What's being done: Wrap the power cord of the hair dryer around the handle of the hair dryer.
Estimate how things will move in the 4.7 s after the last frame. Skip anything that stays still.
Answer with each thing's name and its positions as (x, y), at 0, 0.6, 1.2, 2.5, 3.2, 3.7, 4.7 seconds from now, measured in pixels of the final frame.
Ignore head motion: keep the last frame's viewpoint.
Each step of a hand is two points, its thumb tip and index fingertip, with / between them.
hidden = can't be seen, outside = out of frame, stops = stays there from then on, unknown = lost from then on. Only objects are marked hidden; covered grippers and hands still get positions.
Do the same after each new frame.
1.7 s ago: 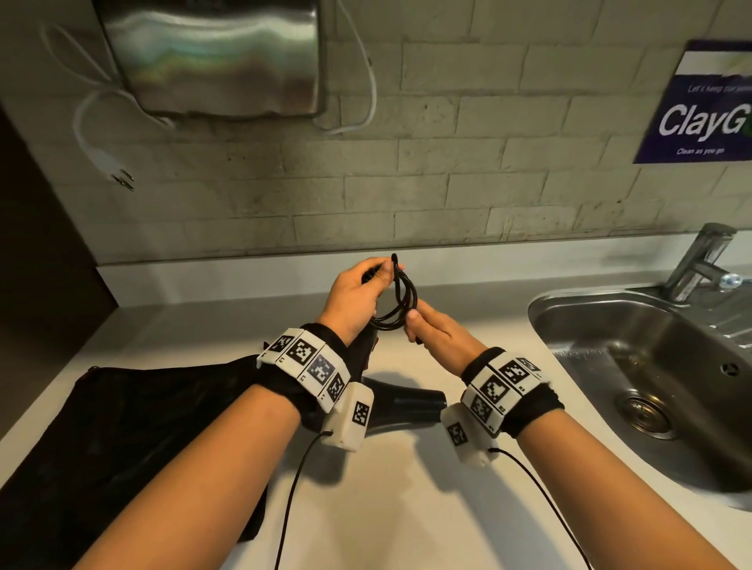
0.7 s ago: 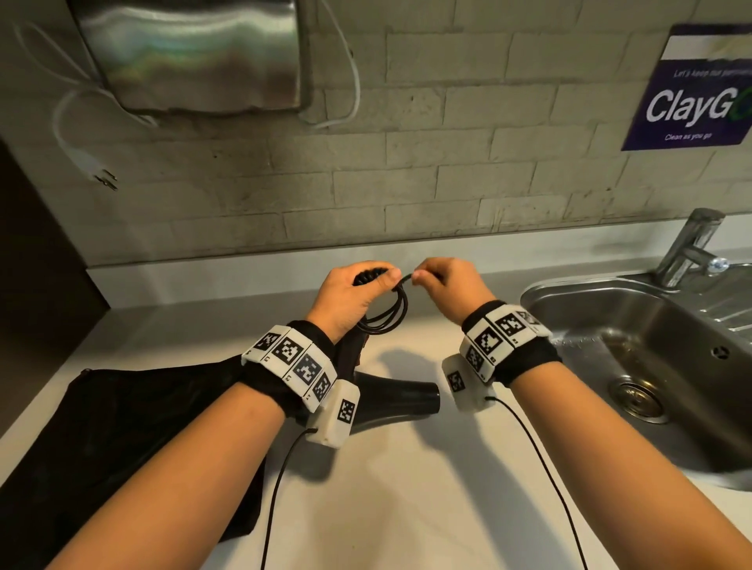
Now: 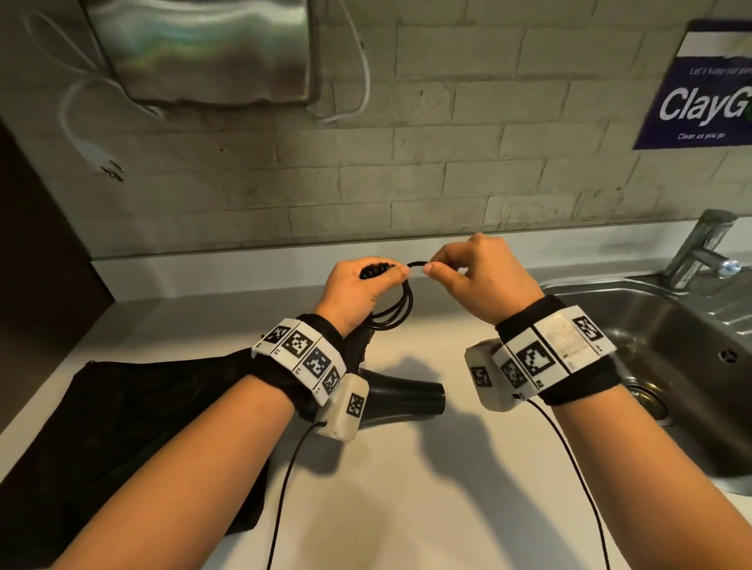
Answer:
left hand: (407, 267)/(410, 268) (399, 258)/(403, 257) (395, 257)/(400, 253) (415, 285)/(410, 269) (414, 269)/(409, 266) (410, 273)/(394, 285) (386, 250)/(398, 258)
right hand: (422, 258)/(423, 266) (429, 294)/(425, 283) (396, 286)/(402, 272) (410, 280)/(402, 287) (422, 252)/(424, 249) (416, 258)/(421, 266) (386, 284)/(392, 260)

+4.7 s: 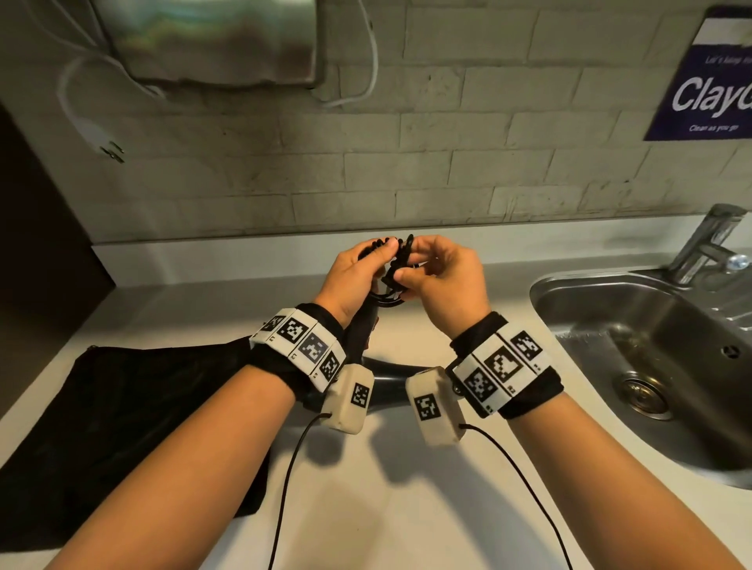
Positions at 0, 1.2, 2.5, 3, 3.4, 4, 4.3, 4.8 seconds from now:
black hair dryer with power cord: (364, 361) (365, 361) (366, 365) (366, 370) (379, 355) (422, 336) stops
left hand: (393, 238)/(404, 246) (405, 247)/(402, 255) (409, 264)/(407, 247) (412, 288)/(414, 264) (385, 297)/(382, 269) (345, 404)/(358, 379) (340, 400)/(346, 393) (323, 396)/(335, 394)
right hand: (392, 272)/(399, 247) (390, 286)/(398, 275) (396, 385)/(390, 342) (406, 422)/(402, 383) (424, 403)/(423, 370) (460, 375)/(464, 330) (463, 378)/(469, 331) (456, 386)/(463, 335)

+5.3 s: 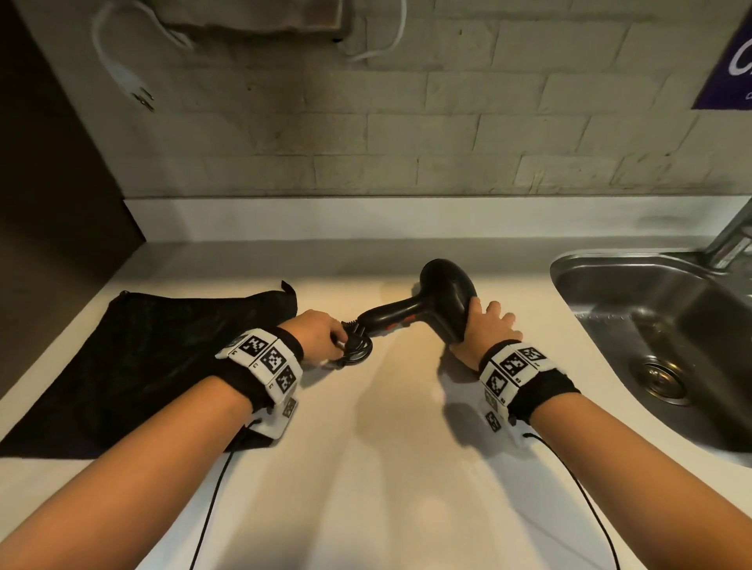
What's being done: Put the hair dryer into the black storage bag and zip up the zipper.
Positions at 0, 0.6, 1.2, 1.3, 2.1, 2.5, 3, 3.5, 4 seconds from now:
black zippered storage bag: (153, 362) (181, 371) (175, 380) (178, 372) (182, 350) (167, 341) (159, 326) (196, 310) (187, 308)
left hand: (338, 351)/(347, 341) (188, 337)/(204, 305) (178, 320)/(186, 294) (182, 300)/(184, 289) (178, 288)/(214, 292) (164, 294)/(193, 257) (106, 273)/(110, 261) (172, 328)/(190, 287) (152, 289)/(160, 278)
right hand: (454, 344)/(472, 302) (270, 314)/(281, 302) (268, 309)/(265, 306) (274, 300)/(276, 301) (284, 298)/(276, 268) (236, 299)/(244, 299) (276, 306)/(255, 276) (299, 283)/(306, 270) (290, 306)/(262, 310)

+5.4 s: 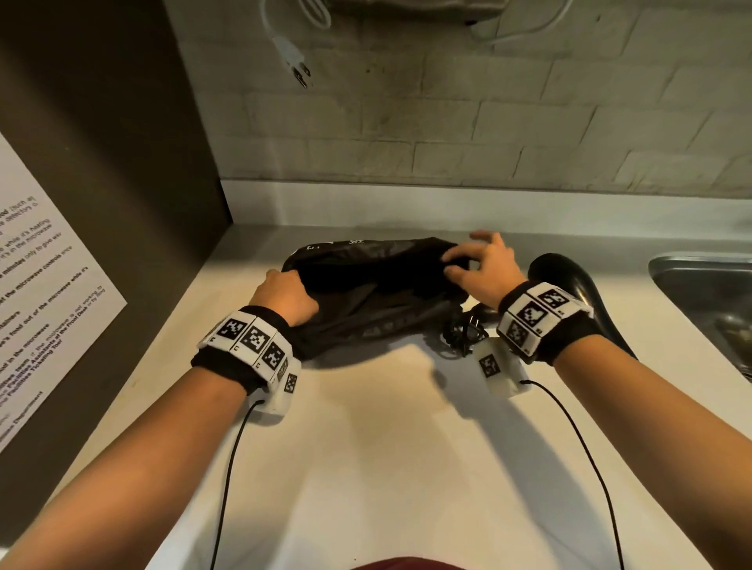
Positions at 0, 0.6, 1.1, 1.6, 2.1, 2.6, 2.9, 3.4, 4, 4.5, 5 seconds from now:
black hair dryer with power cord: (569, 288) (562, 293) (560, 286) (563, 288) (570, 288) (572, 229) (604, 165) (562, 223) (582, 230) (570, 238) (575, 228)
black zippered storage bag: (376, 296) (381, 300) (382, 298) (384, 300) (368, 289) (404, 282) (421, 286) (457, 295) (462, 296) (439, 295) (432, 291)
left hand: (308, 302)/(294, 284) (320, 308)/(308, 298) (322, 304)/(308, 291) (321, 304)/(308, 288) (310, 297)/(295, 288) (356, 291)/(339, 282) (382, 292)/(361, 279) (439, 298)/(436, 295) (454, 275)/(450, 264) (373, 254)/(396, 239) (373, 240)/(387, 225)
right hand: (447, 267)/(442, 258) (465, 336)/(486, 299) (477, 360)/(460, 311) (482, 350)/(466, 322) (487, 315)/(467, 301) (538, 196)/(537, 169) (606, 112)/(627, 76) (514, 208)/(520, 176) (468, 239)/(460, 204) (471, 260)/(444, 213) (468, 256)/(428, 201)

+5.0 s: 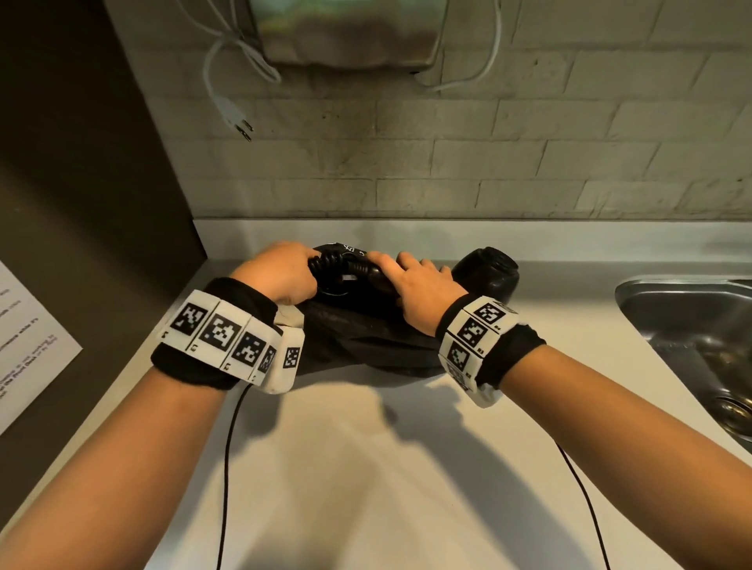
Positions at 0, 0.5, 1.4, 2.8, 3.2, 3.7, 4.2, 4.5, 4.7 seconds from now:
black hair dryer with power cord: (461, 284) (469, 279) (467, 275) (494, 279) (459, 290) (459, 290) (431, 277) hidden hidden
black zippered storage bag: (370, 331) (371, 324) (370, 325) (389, 325) (398, 331) (403, 327) (419, 305) (412, 297) (407, 294)
left hand: (308, 285)/(327, 268) (312, 276)/(331, 261) (312, 274)/(331, 255) (368, 326)/(378, 259) (354, 301)/(364, 281) (347, 298)/(357, 280) (340, 300)/(349, 281) (319, 275)/(331, 261) (307, 262)/(323, 245)
right hand: (406, 296)/(363, 245) (408, 287)/(351, 236) (394, 288)/(336, 247) (392, 310)/(354, 275) (419, 283)/(410, 255) (494, 299)/(491, 312) (537, 220)/(529, 225) (525, 215)/(544, 219) (531, 215)/(546, 220)

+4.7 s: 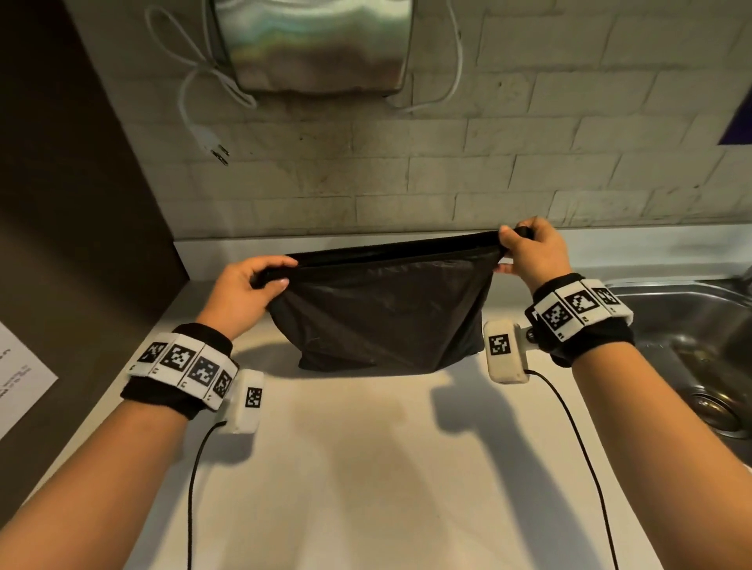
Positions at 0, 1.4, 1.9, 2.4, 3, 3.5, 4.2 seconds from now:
black zippered storage bag: (385, 308) (373, 340) (379, 320) (374, 331) (357, 331) (395, 313) (397, 310)
left hand: (285, 281)/(301, 264) (263, 264)/(268, 263) (277, 285)/(281, 279) (272, 315)/(276, 309) (268, 305)/(270, 308) (277, 308)/(285, 303) (282, 324)/(288, 319)
right hand: (500, 228)/(514, 232) (467, 263)/(463, 261) (485, 276)/(482, 273) (470, 288)/(469, 262) (382, 282)/(395, 276) (293, 306)/(289, 290) (258, 307)/(262, 306)

